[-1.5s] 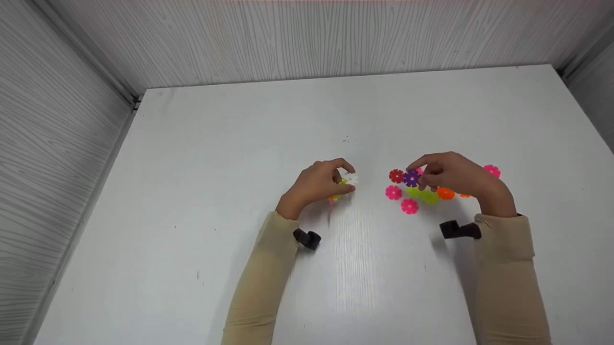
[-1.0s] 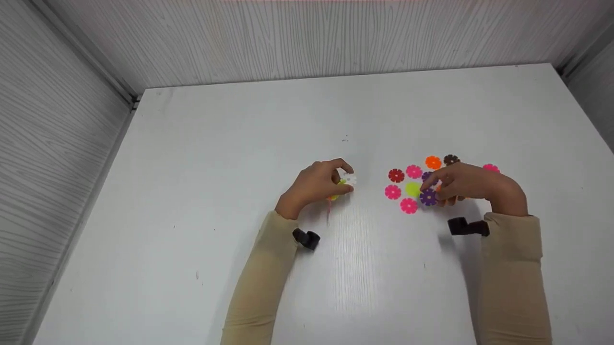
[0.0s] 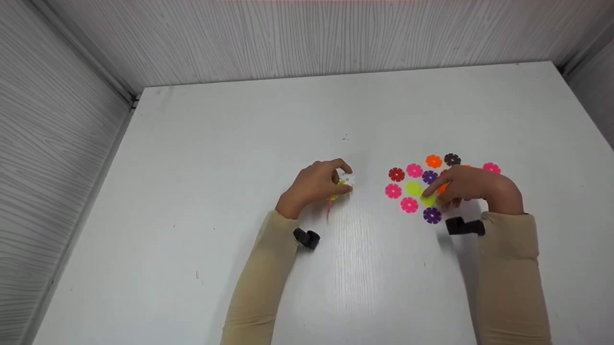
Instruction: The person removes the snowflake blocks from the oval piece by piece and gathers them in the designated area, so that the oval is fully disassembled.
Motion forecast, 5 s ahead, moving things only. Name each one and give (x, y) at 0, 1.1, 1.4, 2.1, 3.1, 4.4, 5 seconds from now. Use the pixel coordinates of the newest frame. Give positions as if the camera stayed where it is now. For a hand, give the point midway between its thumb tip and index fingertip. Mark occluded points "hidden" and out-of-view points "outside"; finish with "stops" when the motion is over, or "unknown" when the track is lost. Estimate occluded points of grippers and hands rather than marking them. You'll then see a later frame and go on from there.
white snowflake block: (347, 179) (364, 181) (367, 180) (366, 180) (385, 171) (379, 179) (378, 177)
yellow snowflake block: (341, 183) (354, 180) (356, 180) (355, 179) (347, 180) stops
yellow snowflake block: (333, 197) (342, 179) (343, 180) (342, 178) (337, 177) (332, 183) (335, 184)
pink snowflake block: (329, 203) hidden hidden hidden hidden (325, 182) (327, 186)
left hand: (347, 178) (355, 177) (356, 177) (354, 178) (347, 178) (329, 181) (330, 183)
right hand: (426, 196) (368, 176) (363, 179) (362, 179) (379, 165) (376, 173) (375, 171)

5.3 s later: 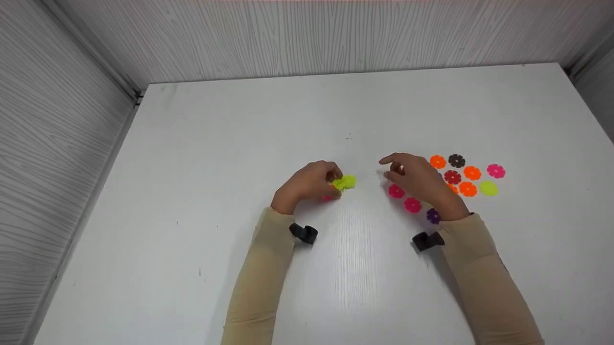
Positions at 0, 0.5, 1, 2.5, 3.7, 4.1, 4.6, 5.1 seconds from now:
yellow snowflake block: (348, 181) (366, 172) (368, 175) (370, 177) (381, 197) stops
yellow snowflake block: (339, 184) (354, 176) (357, 178) (351, 168) (348, 174) (350, 175) (356, 180) (366, 179)
pink snowflake block: (328, 196) (346, 184) (348, 181) (339, 172) (339, 178) (341, 178) (347, 180) (354, 178)
left hand: (336, 182) (353, 175) (356, 176) (350, 169) (347, 172) (348, 173) (356, 177) (359, 177)
right hand: (377, 166) (363, 169) (363, 175) (366, 172) (380, 188) (378, 189) (371, 176) (362, 178)

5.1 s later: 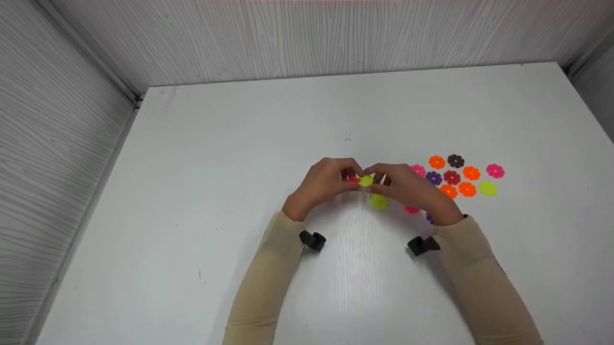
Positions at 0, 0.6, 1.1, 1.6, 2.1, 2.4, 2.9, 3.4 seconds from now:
yellow snowflake block: (366, 180) (370, 174) (370, 173) (377, 167) (400, 153) (426, 150) (464, 170) (468, 201)
pink snowflake block: (353, 179) (356, 173) (356, 173) (356, 171) (352, 168) (356, 168) (362, 164) (369, 171)
left hand: (358, 179) (354, 174) (354, 172) (355, 168) (352, 165) (356, 166) (362, 161) (368, 167)
right hand: (361, 179) (363, 173) (364, 170) (372, 164) (394, 150) (420, 147) (458, 167) (462, 199)

